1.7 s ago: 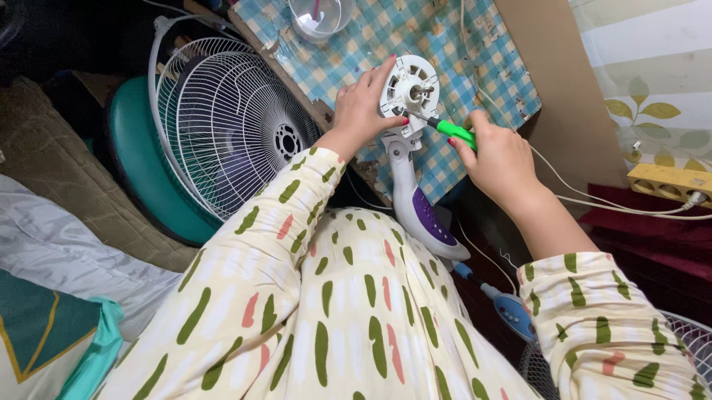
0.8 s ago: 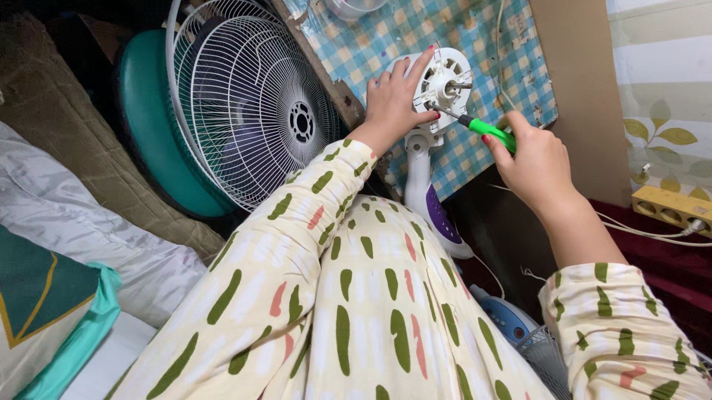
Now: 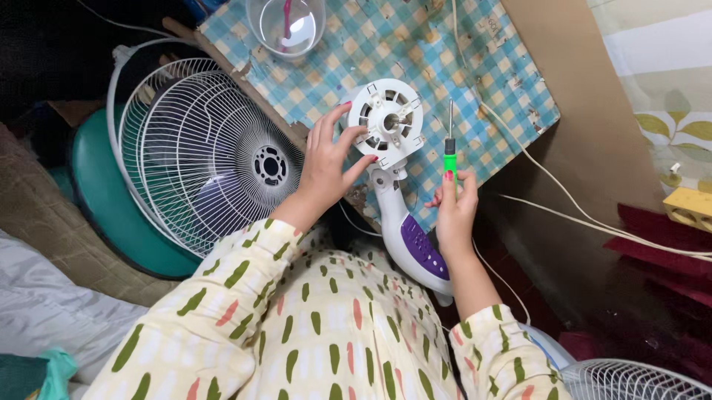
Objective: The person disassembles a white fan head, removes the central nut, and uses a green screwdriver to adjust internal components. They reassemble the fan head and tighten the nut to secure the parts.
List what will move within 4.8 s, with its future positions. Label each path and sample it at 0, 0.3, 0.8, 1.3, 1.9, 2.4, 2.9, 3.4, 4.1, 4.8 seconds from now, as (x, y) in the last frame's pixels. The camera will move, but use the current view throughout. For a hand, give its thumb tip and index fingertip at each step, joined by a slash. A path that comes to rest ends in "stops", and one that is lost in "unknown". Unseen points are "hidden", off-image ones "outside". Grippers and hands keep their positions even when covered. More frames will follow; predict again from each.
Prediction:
green screwdriver: (449, 156) (438, 126) (416, 119) stops
white fan motor head with purple-panelled neck: (386, 136) (380, 143) (374, 136) (371, 137) (375, 137) stops
left hand: (374, 161)/(365, 131) (367, 163)/(369, 135) (360, 156)/(358, 139) (361, 147)/(358, 136) (363, 145)/(361, 131) (357, 141)/(359, 127) (357, 142)/(359, 127) (366, 144)/(360, 127) (359, 142)/(363, 129) (352, 146)/(363, 131)
right hand: (446, 175)/(445, 180) (418, 148)/(426, 149) (402, 137)/(407, 138) stops

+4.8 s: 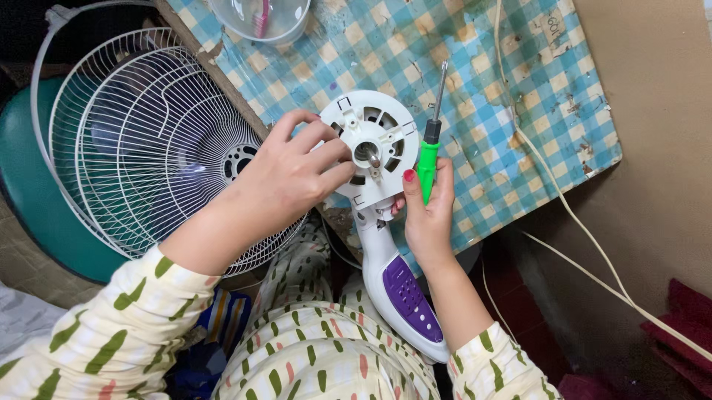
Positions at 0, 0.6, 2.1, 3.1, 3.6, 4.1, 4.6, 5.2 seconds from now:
left hand: (331, 182)/(347, 166) (336, 177)/(345, 158) (330, 179)/(336, 170) (322, 176)/(322, 166) (331, 170)/(332, 151) (330, 167)/(328, 150) (329, 165)/(333, 152) (328, 175)/(337, 156)

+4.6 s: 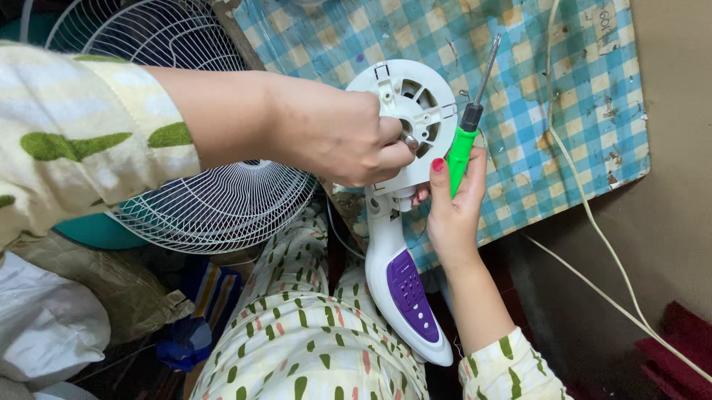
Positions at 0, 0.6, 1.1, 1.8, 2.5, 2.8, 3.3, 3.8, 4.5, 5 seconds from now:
left hand: (356, 150)/(362, 136) (355, 161)/(369, 142) (361, 158)/(359, 144) (391, 176)/(393, 154) (382, 170)/(375, 152) (392, 173)/(387, 151) (393, 174)/(386, 154) (377, 183)/(388, 165) (378, 186)/(395, 162) (381, 182)/(391, 156)

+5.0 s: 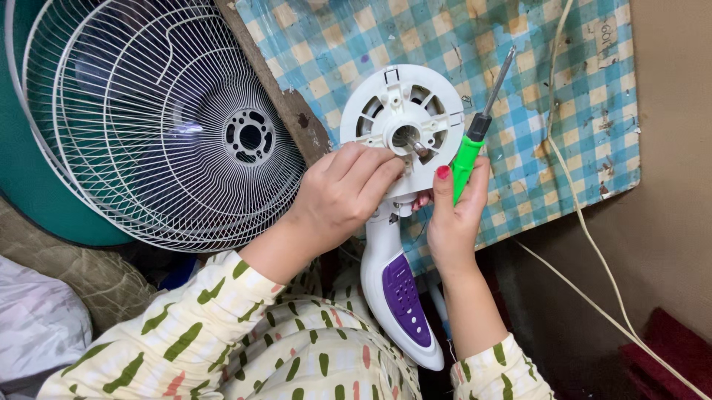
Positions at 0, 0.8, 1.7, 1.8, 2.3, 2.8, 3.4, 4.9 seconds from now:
green screwdriver: (474, 138) (472, 140) (478, 144) (478, 145) (485, 159) (461, 250) (456, 257) (453, 237)
left hand: (385, 182)/(397, 157) (388, 188)/(398, 168) (390, 196)/(406, 162) (400, 202)/(392, 137) (407, 193)/(374, 56) (398, 190)/(371, 71) (404, 186)/(378, 71) (404, 187)/(376, 74)
right hand: (440, 166)/(446, 162) (438, 168)/(446, 163) (445, 171)/(449, 166) (446, 172)/(451, 168) (468, 188)/(461, 185) (476, 282)/(485, 257) (462, 283)/(481, 264) (474, 280)/(497, 242)

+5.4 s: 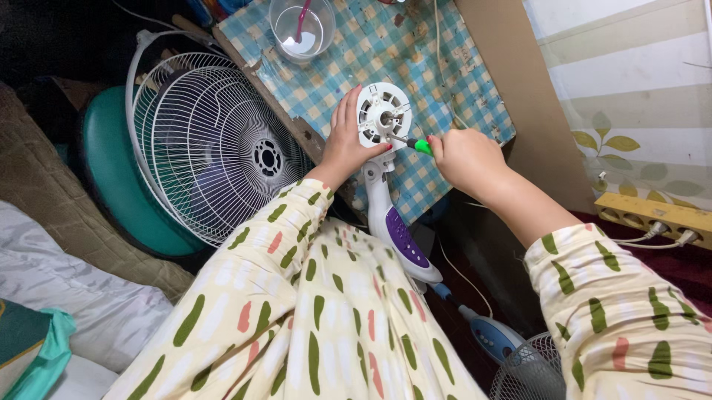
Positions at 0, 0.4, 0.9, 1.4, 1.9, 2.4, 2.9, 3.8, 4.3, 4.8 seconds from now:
green screwdriver: (419, 144) (417, 143) (425, 151) (417, 160) (424, 141) (399, 124) (395, 121) (397, 114) stops
right hand: (427, 143)/(445, 153) (420, 153)/(433, 147) (430, 166)/(439, 146) (419, 165)/(418, 180) (405, 149)/(408, 149) (383, 134)/(387, 134) stops

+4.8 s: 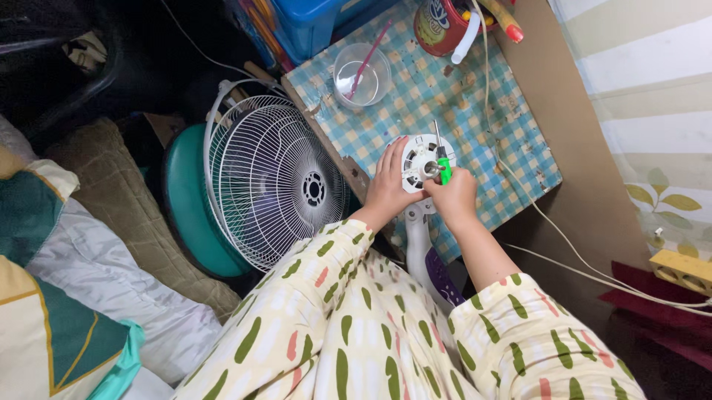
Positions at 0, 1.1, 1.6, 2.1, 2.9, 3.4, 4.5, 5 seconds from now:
green screwdriver: (443, 160) outside outside (492, 107) (485, 170) stops
white fan motor head with purple-panelled neck: (424, 173) (431, 170) (406, 158) (421, 171) (406, 186) (401, 181) (431, 185) (424, 182)
left hand: (430, 192)/(404, 137) (434, 187)/(406, 134) (424, 179)/(401, 133) (424, 189)/(397, 134) (417, 199)/(392, 140) (415, 193)/(386, 137) (422, 184)/(393, 117) (417, 173)/(384, 123)
right hand: (428, 182)/(439, 183) (338, 3)/(347, 8) outside (487, 120)/(481, 133) (408, 259)/(416, 240) (398, 252)/(398, 240) (412, 254)/(421, 225) (408, 254)/(419, 222)

